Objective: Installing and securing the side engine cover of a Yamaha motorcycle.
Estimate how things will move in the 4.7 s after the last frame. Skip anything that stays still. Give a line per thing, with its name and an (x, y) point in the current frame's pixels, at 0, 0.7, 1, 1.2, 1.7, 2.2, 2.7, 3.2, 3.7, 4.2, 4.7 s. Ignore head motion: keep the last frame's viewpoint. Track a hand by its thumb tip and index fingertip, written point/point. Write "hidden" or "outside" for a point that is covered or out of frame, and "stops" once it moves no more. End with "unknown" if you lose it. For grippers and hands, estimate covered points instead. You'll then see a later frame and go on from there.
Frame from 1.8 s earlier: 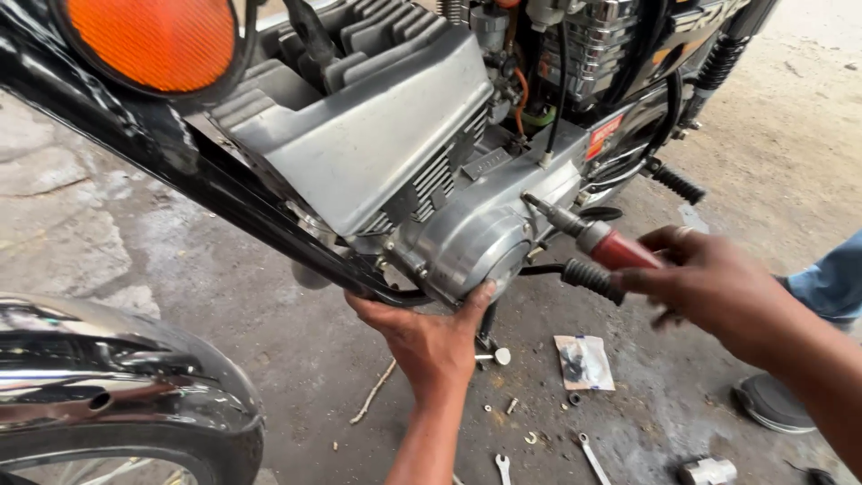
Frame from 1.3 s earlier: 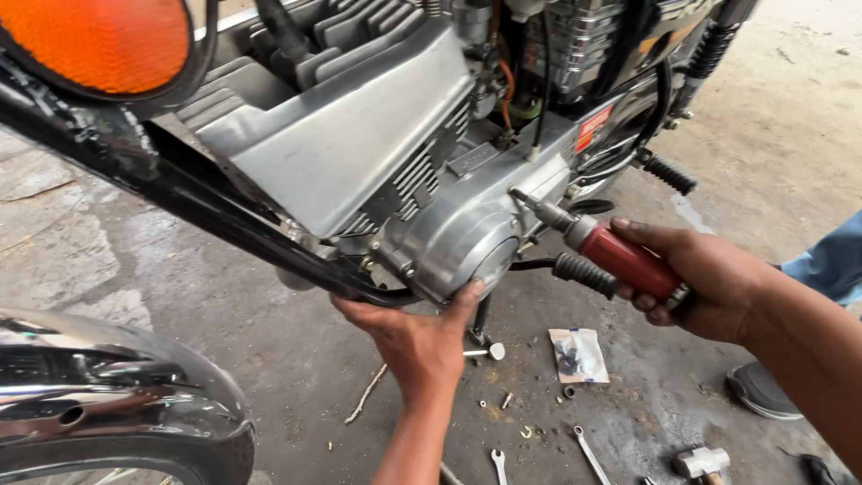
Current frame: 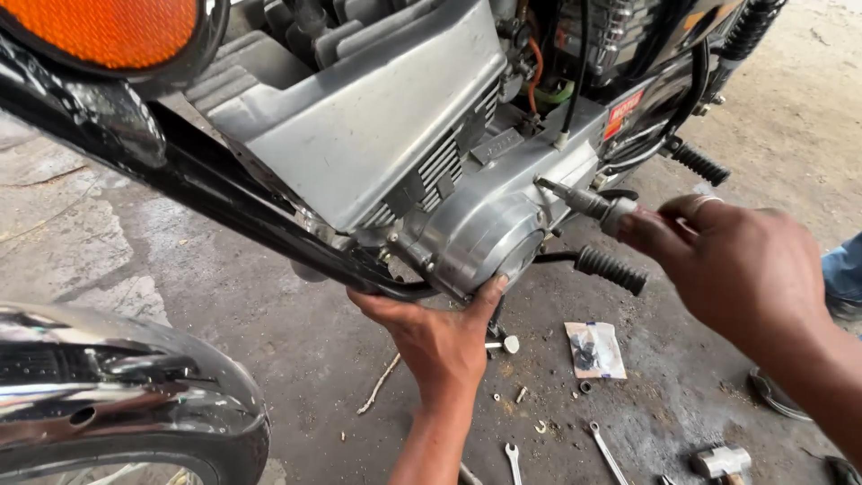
red-handled impact driver: (646, 230) (685, 240) (645, 286) (642, 291) (640, 290) (640, 285) (640, 287) (644, 279) (637, 284) stops
left hand: (499, 281)/(344, 284) (536, 302)/(479, 327) (620, 261)/(630, 273) (604, 261)/(613, 265) (601, 255)/(614, 260) (599, 254)/(614, 257) (601, 255)/(615, 257) (625, 263)/(621, 260) (632, 256)/(596, 261) (631, 256)/(607, 257) (622, 256)/(610, 261)
right hand: (638, 231)/(665, 232) (675, 250)/(681, 259) (650, 298)/(657, 295) (656, 313)/(673, 280) (665, 336)/(680, 303) (670, 334)/(687, 297) (669, 338)/(688, 294) (707, 294)/(668, 312) (702, 295)/(669, 330) (686, 298)/(655, 319) (691, 296)/(669, 305)

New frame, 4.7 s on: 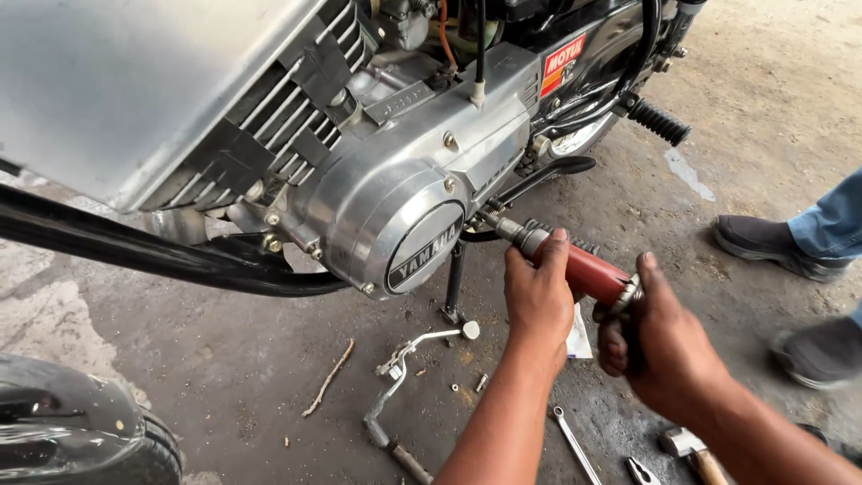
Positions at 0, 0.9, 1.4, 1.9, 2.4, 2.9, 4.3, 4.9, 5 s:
red-handled impact driver: (576, 265) (574, 262) (573, 276) (571, 268) (562, 263) (536, 320) (456, 348) (460, 340) (462, 342)
left hand: (559, 235)/(552, 241) (560, 236)/(542, 245) (563, 240)/(533, 251) (561, 240)/(511, 242) (540, 227)/(493, 226) (490, 282)/(459, 257) (391, 279)/(401, 268) (389, 275)/(401, 263) (387, 273)/(406, 264)
right hand: (639, 280)/(621, 290) (615, 288)/(622, 293) (576, 276)/(597, 269) (563, 292)/(586, 264) (562, 286)/(581, 283) (546, 334)/(563, 354) (458, 400)/(485, 350) (471, 373)/(491, 338) (470, 351)/(472, 359)

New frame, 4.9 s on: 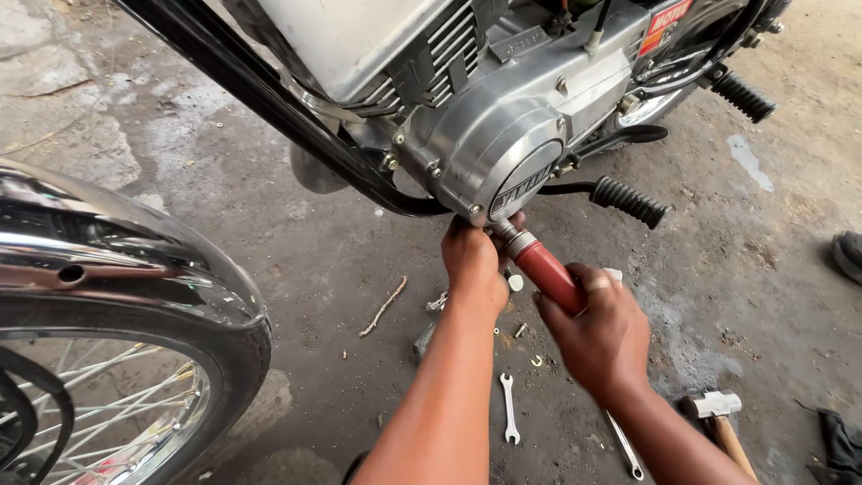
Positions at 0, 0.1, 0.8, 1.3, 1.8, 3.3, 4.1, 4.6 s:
right hand: (550, 295)/(573, 266) (550, 276)/(544, 288) (555, 287)/(569, 278) (581, 279)/(565, 314) (546, 294)/(568, 280) (551, 294)/(583, 282) (573, 296)/(579, 296) (587, 288)/(580, 297)

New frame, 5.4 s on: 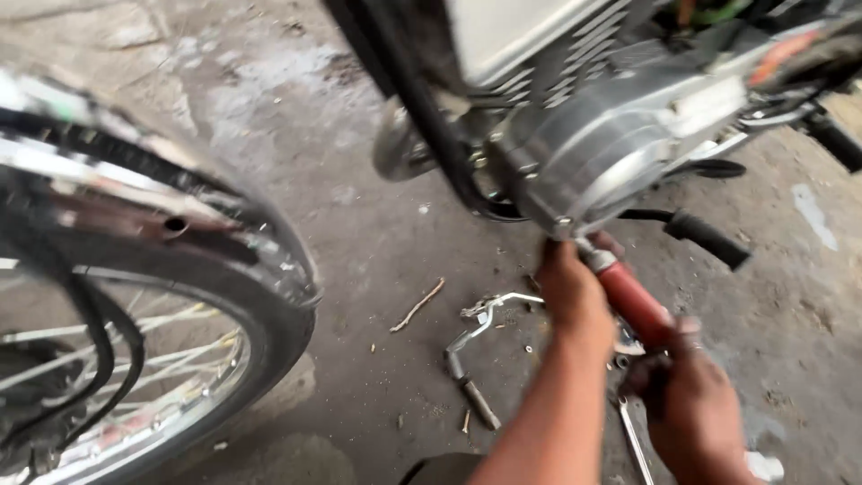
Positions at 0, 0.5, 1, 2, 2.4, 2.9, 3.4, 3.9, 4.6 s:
red-handled impact driver: (625, 292) (648, 323) (591, 261) (692, 321) (722, 411) (674, 402) (667, 378) (661, 362) (686, 307)
brass-colored screw: (466, 422) (466, 422) (466, 422) (466, 422) (490, 387) (528, 333) (578, 261) (582, 259) (578, 225)
left hand: (574, 226)/(587, 225) (637, 258)/(589, 265) (608, 275)/(582, 279) (712, 408)/(688, 388) (478, 388)/(473, 385) (463, 399)/(461, 410) (584, 267)/(593, 267) (585, 263)/(596, 263) (588, 234)/(595, 233)

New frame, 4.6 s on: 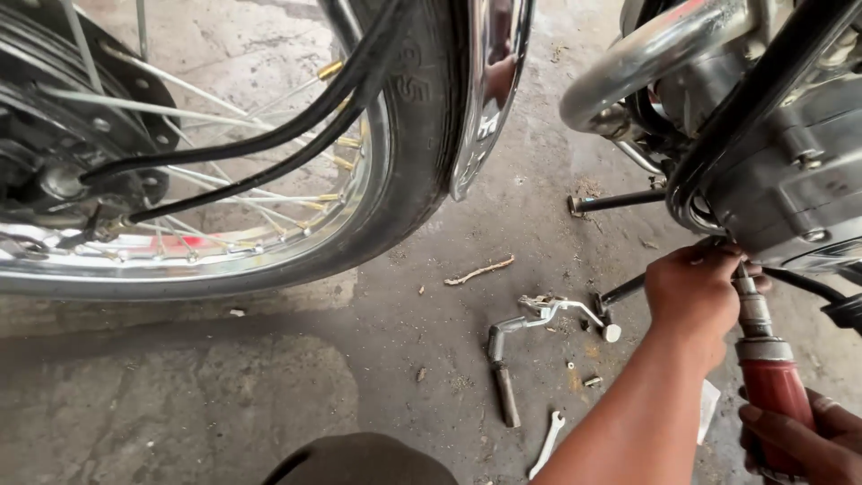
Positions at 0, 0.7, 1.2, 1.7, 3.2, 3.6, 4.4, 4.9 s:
red-handled impact driver: (770, 380) (772, 380) (790, 353) (805, 358) (779, 348) (772, 343) (781, 342) (761, 344)
left hand: (738, 254)/(748, 257) (730, 248)/(741, 253) (746, 250)/(754, 241) (784, 238)/(783, 234) (766, 223)/(767, 225) (757, 219)/(759, 222) (761, 217)/(766, 222) (758, 221)/(763, 231)
right hand: (748, 413)/(761, 400) (750, 408)/(766, 401) (795, 364)/(778, 364) (845, 428)/(830, 411) (788, 428)/(788, 413) (822, 427)/(748, 392) (806, 414)/(790, 404) (825, 419)/(734, 395)

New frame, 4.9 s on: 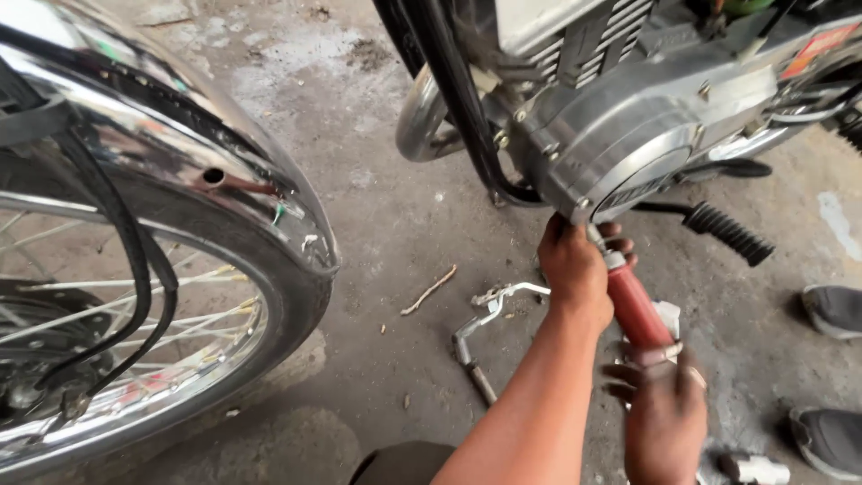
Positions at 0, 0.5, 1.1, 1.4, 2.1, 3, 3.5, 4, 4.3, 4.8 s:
right hand: (695, 343)/(638, 344) (709, 344)/(652, 342) (691, 349)/(649, 341) (668, 357)/(672, 342) (724, 351)/(655, 350) (669, 364)/(690, 339) (717, 345)/(668, 354) (631, 306)/(655, 287) (664, 296)/(639, 307) (637, 323)/(663, 289)

